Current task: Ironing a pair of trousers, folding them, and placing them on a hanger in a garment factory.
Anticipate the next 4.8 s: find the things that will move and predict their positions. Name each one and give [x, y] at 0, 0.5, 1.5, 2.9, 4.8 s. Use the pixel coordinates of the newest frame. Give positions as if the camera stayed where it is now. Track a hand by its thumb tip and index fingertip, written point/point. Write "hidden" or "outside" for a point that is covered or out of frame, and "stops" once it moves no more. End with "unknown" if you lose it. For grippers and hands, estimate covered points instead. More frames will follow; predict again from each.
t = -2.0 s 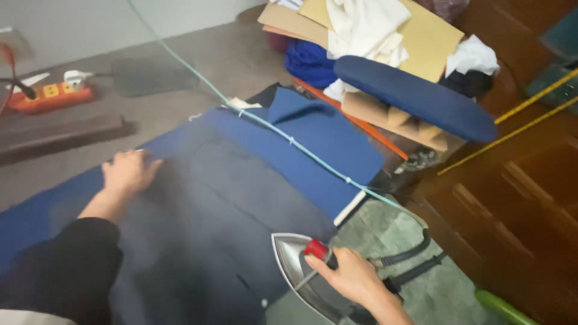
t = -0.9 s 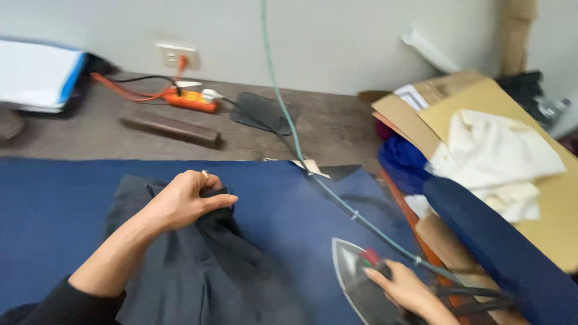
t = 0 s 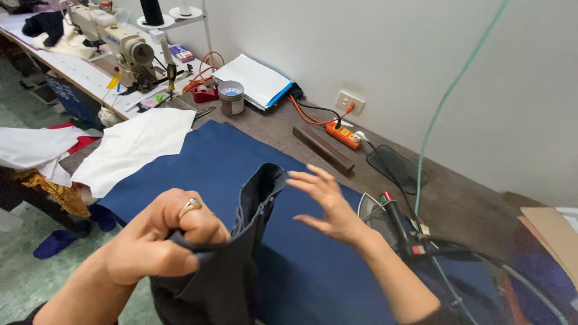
dark grey trousers: [217, 271] outside outside [247, 196] [262, 210]
left hand: [198, 265]/[166, 237] outside outside [161, 97]/[165, 100] [263, 257]/[263, 258]
right hand: [294, 220]/[291, 184] [267, 294]/[279, 278] outside [406, 137]/[416, 130] [384, 218]/[396, 225]

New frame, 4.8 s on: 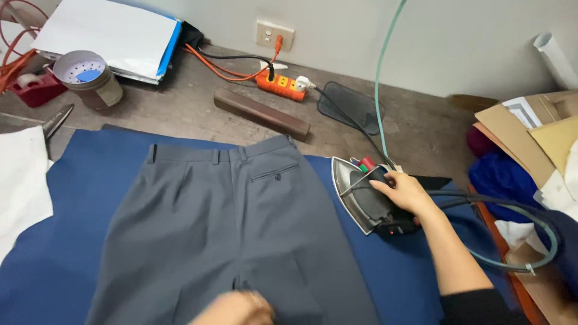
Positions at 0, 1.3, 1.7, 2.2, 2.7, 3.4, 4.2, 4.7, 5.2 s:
dark grey trousers: [230, 239] [256, 221] [260, 224] [245, 209] [247, 194] [250, 210] [246, 216] [228, 217] [234, 227]
steam iron: [370, 194] outside outside [281, 213] [261, 211] [320, 230] [314, 220] [272, 239] [178, 304]
left hand: [261, 302]/[260, 298] [276, 129]/[267, 124] [274, 126]/[266, 121] [273, 131]/[266, 128] [272, 132]/[258, 131] [273, 131]/[266, 130] [272, 128]/[266, 124] [253, 142]/[240, 143] [222, 135]/[214, 141]
right hand: [372, 184]/[382, 182] outside outside [271, 203]/[290, 222] [256, 202]/[271, 215] [320, 213]/[331, 235] [310, 199]/[329, 223] [275, 227]/[287, 245] [206, 286]/[207, 323]

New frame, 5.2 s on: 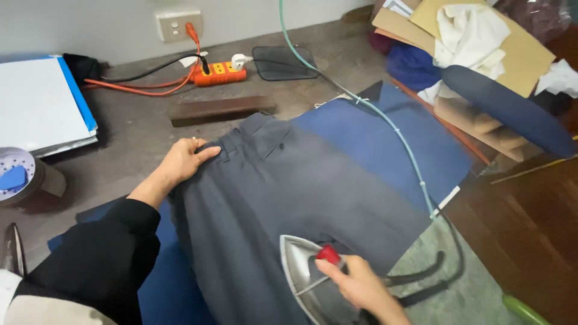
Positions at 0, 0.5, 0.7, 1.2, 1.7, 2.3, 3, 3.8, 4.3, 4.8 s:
dark grey trousers: [284, 212] [276, 211] [279, 210] [275, 220] [273, 223] [271, 220] [280, 221] [269, 212] [296, 196] [304, 179]
steam iron: [321, 280] [263, 283] [272, 278] [320, 296] [250, 309] outside outside [425, 297] [408, 172] [402, 176]
left hand: [218, 148]/[211, 159] [216, 148]/[207, 163] [216, 148]/[209, 162] [215, 148]/[207, 159] [210, 155]/[192, 169] [213, 143]/[201, 144] [210, 129]/[195, 127] [198, 157]/[188, 166] [263, 123]/[239, 119] [263, 88]/[246, 96]
right hand: [318, 258]/[340, 277] [250, 262]/[273, 271] [262, 262]/[282, 276] [312, 272]/[334, 294] [241, 298]/[273, 305] outside outside [447, 293]/[467, 311] [408, 163]/[408, 170] [403, 175]/[406, 169]

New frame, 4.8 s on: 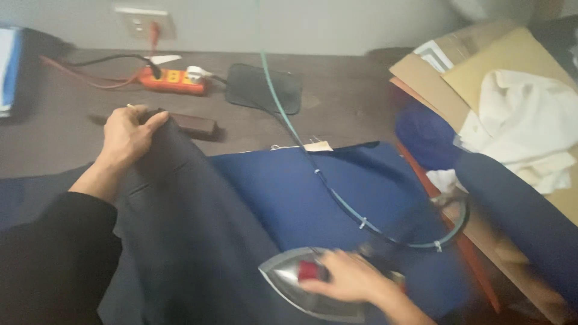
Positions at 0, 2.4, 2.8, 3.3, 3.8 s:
dark grey trousers: [185, 235] outside hidden hidden hidden
steam iron: [312, 284] [260, 146] [260, 146] hidden hidden
right hand: [301, 287]/[326, 276] [165, 204]/[137, 165] outside unknown

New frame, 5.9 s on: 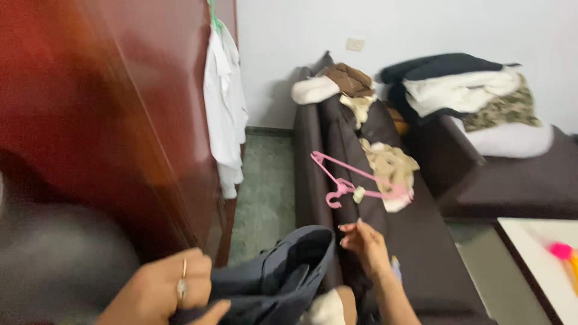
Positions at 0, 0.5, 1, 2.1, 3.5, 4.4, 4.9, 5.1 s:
dark grey trousers: [266, 280] [251, 187] [243, 133] [274, 181] [278, 178] [278, 182] [264, 185] [268, 189]
pink plastic hanger: [354, 181] [354, 181] [352, 157] [335, 204] [358, 168] [338, 177] [318, 167] [317, 171]
pale green clothespin: [359, 193] [359, 193] [371, 162] [332, 196] [330, 151] [324, 162] [287, 128] [272, 131]
right hand: [357, 224]/[345, 230] [340, 187]/[331, 196] [342, 167]/[336, 165] [344, 207]/[356, 219] [357, 169]/[363, 185] [316, 154]/[322, 142] [289, 130]/[304, 128] [271, 133]/[283, 127]

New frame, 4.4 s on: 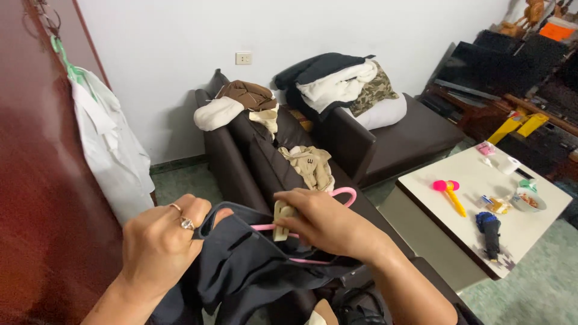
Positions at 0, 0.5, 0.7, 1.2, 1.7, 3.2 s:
dark grey trousers: [248, 266] [235, 279] [239, 280] [223, 266] [228, 244] [138, 98]
pink plastic hanger: [303, 230] [282, 233] [282, 236] [267, 208] [260, 186] [118, 50]
pale green clothespin: [283, 219] [236, 205] [221, 217] [166, 202] [146, 186] [97, 73]
left hand: [230, 211]/[197, 224] [211, 215]/[184, 232] [209, 217]/[183, 231] [142, 209]/[130, 218] [113, 200]/[103, 213] [102, 100]/[81, 107]
right hand: [277, 220]/[274, 201] [244, 209]/[259, 202] [226, 223]/[235, 209] [298, 231]/[297, 212] [322, 193]/[327, 188] [138, 63]/[138, 65]

